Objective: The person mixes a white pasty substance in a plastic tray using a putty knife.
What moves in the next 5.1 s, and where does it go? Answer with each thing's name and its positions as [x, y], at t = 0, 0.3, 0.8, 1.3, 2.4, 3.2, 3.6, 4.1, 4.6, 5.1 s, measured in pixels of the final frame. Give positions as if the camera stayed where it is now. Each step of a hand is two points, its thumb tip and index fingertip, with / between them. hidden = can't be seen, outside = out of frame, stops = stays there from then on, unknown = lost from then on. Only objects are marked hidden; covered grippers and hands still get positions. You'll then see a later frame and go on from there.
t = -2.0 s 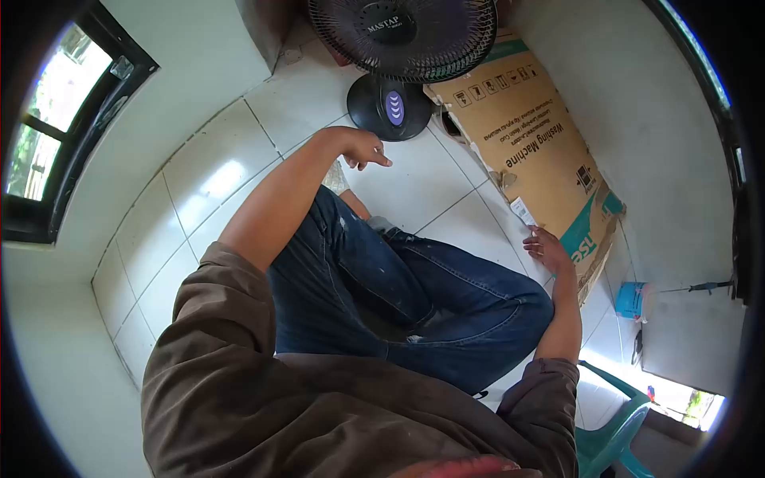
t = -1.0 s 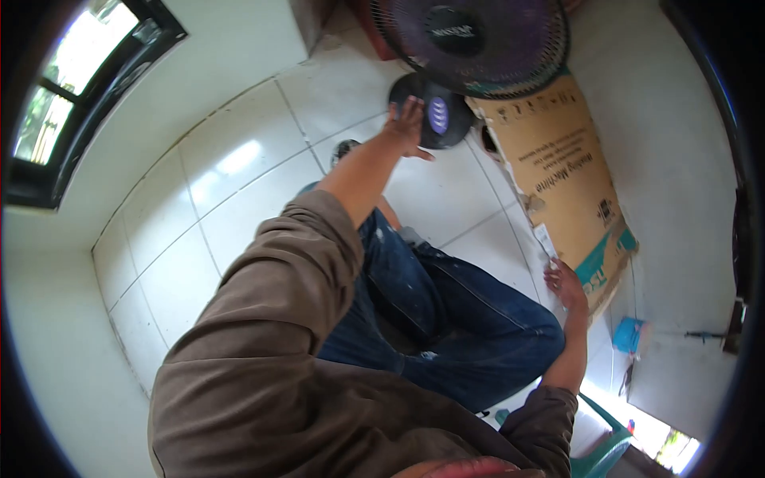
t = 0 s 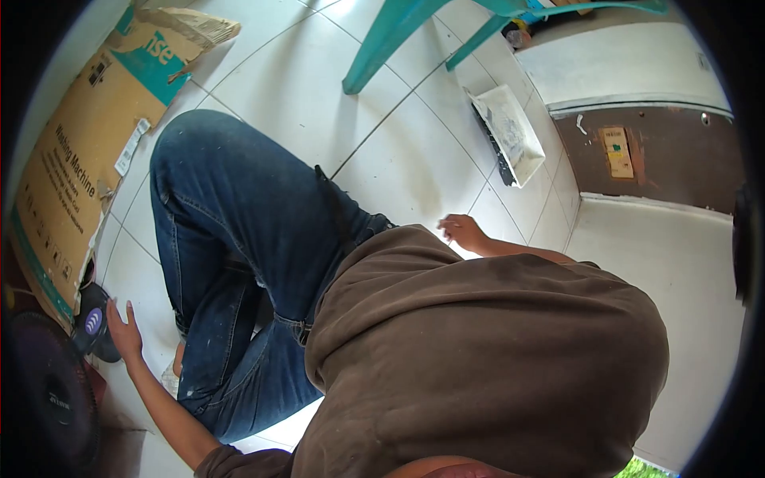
white plastic paint tray: [509, 134] [509, 134] [508, 116] [478, 124] [327, 145] [117, 170] [124, 191] [129, 179] [165, 131] [135, 161]
paint-covered brush: hidden hidden [489, 103] [437, 130] hidden [111, 238] [110, 240] [117, 239] [125, 229] [132, 243]
left hand: [126, 305]/[116, 300] [127, 297]/[101, 293] [124, 303]/[100, 308] [115, 298]/[101, 305] [123, 280]/[111, 285] [101, 320]/[87, 317] [116, 340]/[103, 336] [129, 341]/[113, 335] stops
right hand: [440, 222]/[438, 227] [481, 156]/[487, 159] [478, 119]/[487, 121] [446, 148]/[449, 144] [290, 168]/[292, 162] [168, 191]/[169, 177] [169, 147]/[174, 142] [312, 104]/[308, 109] [319, 103]/[315, 102] [177, 86]/[178, 86]

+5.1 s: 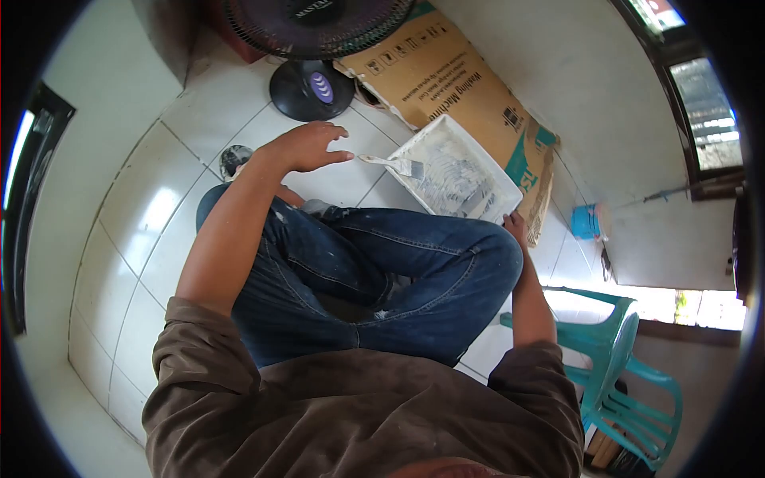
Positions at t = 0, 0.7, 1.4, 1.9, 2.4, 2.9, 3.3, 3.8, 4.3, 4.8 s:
white plastic paint tray: [455, 174] [397, 159] [389, 165] stops
paint-covered brush: [396, 165] [347, 185] [331, 178] [336, 160] [363, 176] [359, 161] [353, 173] [399, 129] [359, 162] [355, 161]
small white cigarette: hidden hidden hidden hidden hidden [338, 101] [341, 88] [345, 70] [347, 77] hidden
left hand: [349, 156]/[343, 135] [338, 148]/[328, 130] [326, 196]/[311, 178] [359, 155]/[343, 152] [376, 162]/[364, 170] [343, 88]/[339, 102] [341, 71]/[331, 83] [344, 71]/[342, 83] [354, 79]/[349, 96] [344, 90]/[343, 106]
right hand: [506, 216]/[504, 214] [468, 156]/[467, 150] [452, 173]/[453, 170] [446, 152]/[455, 149] [377, 180]/[372, 164] [368, 152]/[360, 156] [364, 155]/[358, 164] [397, 127]/[394, 122] [366, 161]/[359, 158] [355, 164]/[350, 156]

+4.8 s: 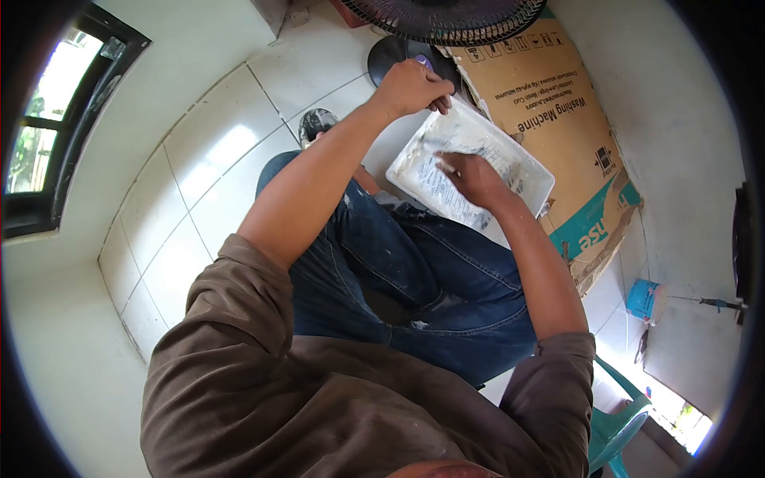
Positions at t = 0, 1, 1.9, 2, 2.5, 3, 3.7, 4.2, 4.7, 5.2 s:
paint-covered brush: [443, 161] [447, 153] [531, 166] [546, 185] [539, 194] [528, 201] [521, 208] [531, 178] [510, 187] [536, 177]
left hand: [451, 85]/[446, 103] [461, 81]/[433, 102] [463, 70]/[443, 103] [464, 72]/[447, 104] [470, 105]/[455, 104] [471, 103]/[458, 106] [474, 110]/[460, 114] [478, 113]/[462, 130] [482, 122]/[463, 128] [474, 136]/[466, 135]
right hand: [443, 166]/[440, 155] [446, 163]/[444, 151] [545, 154]/[544, 161] [553, 167]/[552, 174] [547, 187]/[544, 189] [544, 199]/[538, 195] [531, 204]/[524, 203] [547, 184]/[543, 173] [532, 191]/[525, 186] [554, 186]/[547, 177]

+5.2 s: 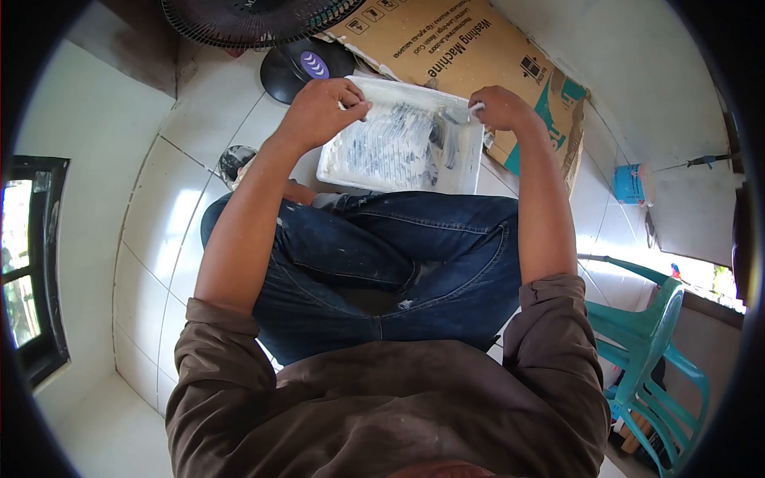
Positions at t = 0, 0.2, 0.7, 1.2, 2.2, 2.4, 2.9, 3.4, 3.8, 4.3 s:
paint-covered brush: [460, 114] [451, 137] [458, 116] [451, 138] [376, 142] [368, 138] [358, 141] [365, 125] [388, 106] [418, 114]
small white cigarette: hidden hidden hidden hidden [243, 78] [270, 100] [280, 105] [279, 108] stops
left hand: [367, 105]/[362, 107] [379, 115]/[382, 104] [365, 140]/[356, 135] [358, 156]/[352, 136] [258, 88]/[252, 77] [279, 103]/[277, 96] [295, 112]/[287, 108] [297, 113]/[288, 112] [299, 115]/[291, 117] [297, 118]/[289, 121]
right hand: [482, 114]/[472, 108] [473, 132]/[464, 128] [480, 116]/[469, 112] [465, 131]/[459, 134] [389, 125]/[389, 126] [387, 113]/[381, 117] [368, 117]/[368, 118] [367, 117]/[366, 109] [389, 99]/[389, 94] [418, 92]/[420, 89]

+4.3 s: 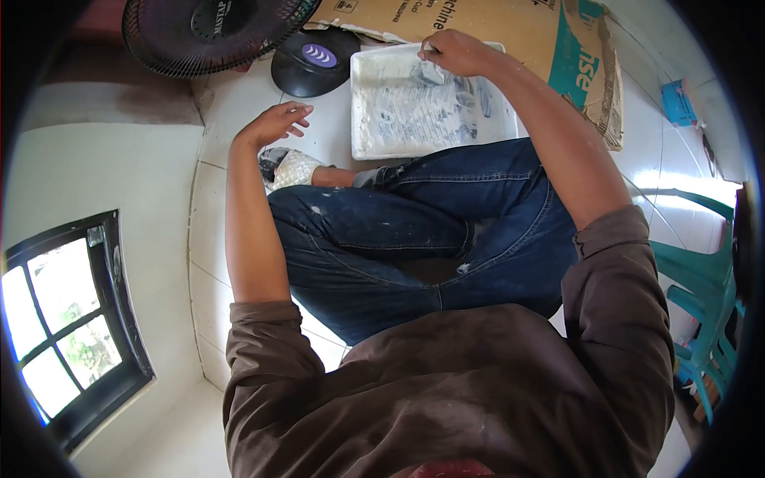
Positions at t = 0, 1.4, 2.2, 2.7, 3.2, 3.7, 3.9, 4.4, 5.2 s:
paint-covered brush: [428, 69] [428, 35] [403, 49] [396, 85] [388, 86] [395, 90] [389, 85] [388, 79] [393, 66]
left hand: [311, 109]/[308, 113] [312, 90]/[309, 84] [320, 93]/[314, 90] [323, 85]/[319, 80] [329, 92]/[325, 88] [104, 145]/[113, 85] [77, 364]/[34, 302] [65, 351]/[29, 311] [85, 266]/[64, 198]
right hand: [419, 47]/[421, 44] [432, 32]/[444, 34] [408, 41]/[411, 44] [394, 81]/[399, 77] [397, 91]/[403, 88] [400, 95]/[410, 93] [396, 88]/[404, 84] [389, 76]/[398, 75] [392, 74]/[391, 70]

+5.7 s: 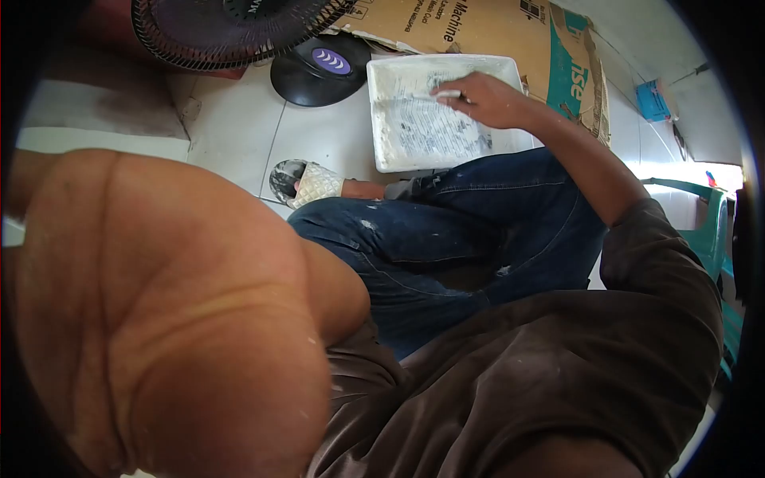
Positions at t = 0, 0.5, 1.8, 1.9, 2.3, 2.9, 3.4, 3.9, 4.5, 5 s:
paint-covered brush: [439, 94] [443, 99] [435, 105] [446, 117] [442, 107] [443, 93] [449, 89] [454, 86] [444, 98] [443, 87]
left hand: [89, 334]/[41, 189] [116, 230]/[125, 56] [403, 101]/[389, 90] [400, 101]/[387, 91] [403, 98]/[391, 93] [394, 101]/[384, 95] [452, 75]/[445, 54] [185, 134]/outside [178, 108]/[224, 24] [193, 128]/[234, 61]
right hand: [446, 102]/[442, 97] [448, 104]/[443, 98] [453, 114]/[440, 104] [457, 122]/[445, 112] [457, 114]/[447, 102] [466, 108]/[457, 105] [475, 102]/[462, 101] [479, 100]/[460, 94] [470, 100]/[449, 95] [478, 86]/[457, 80]

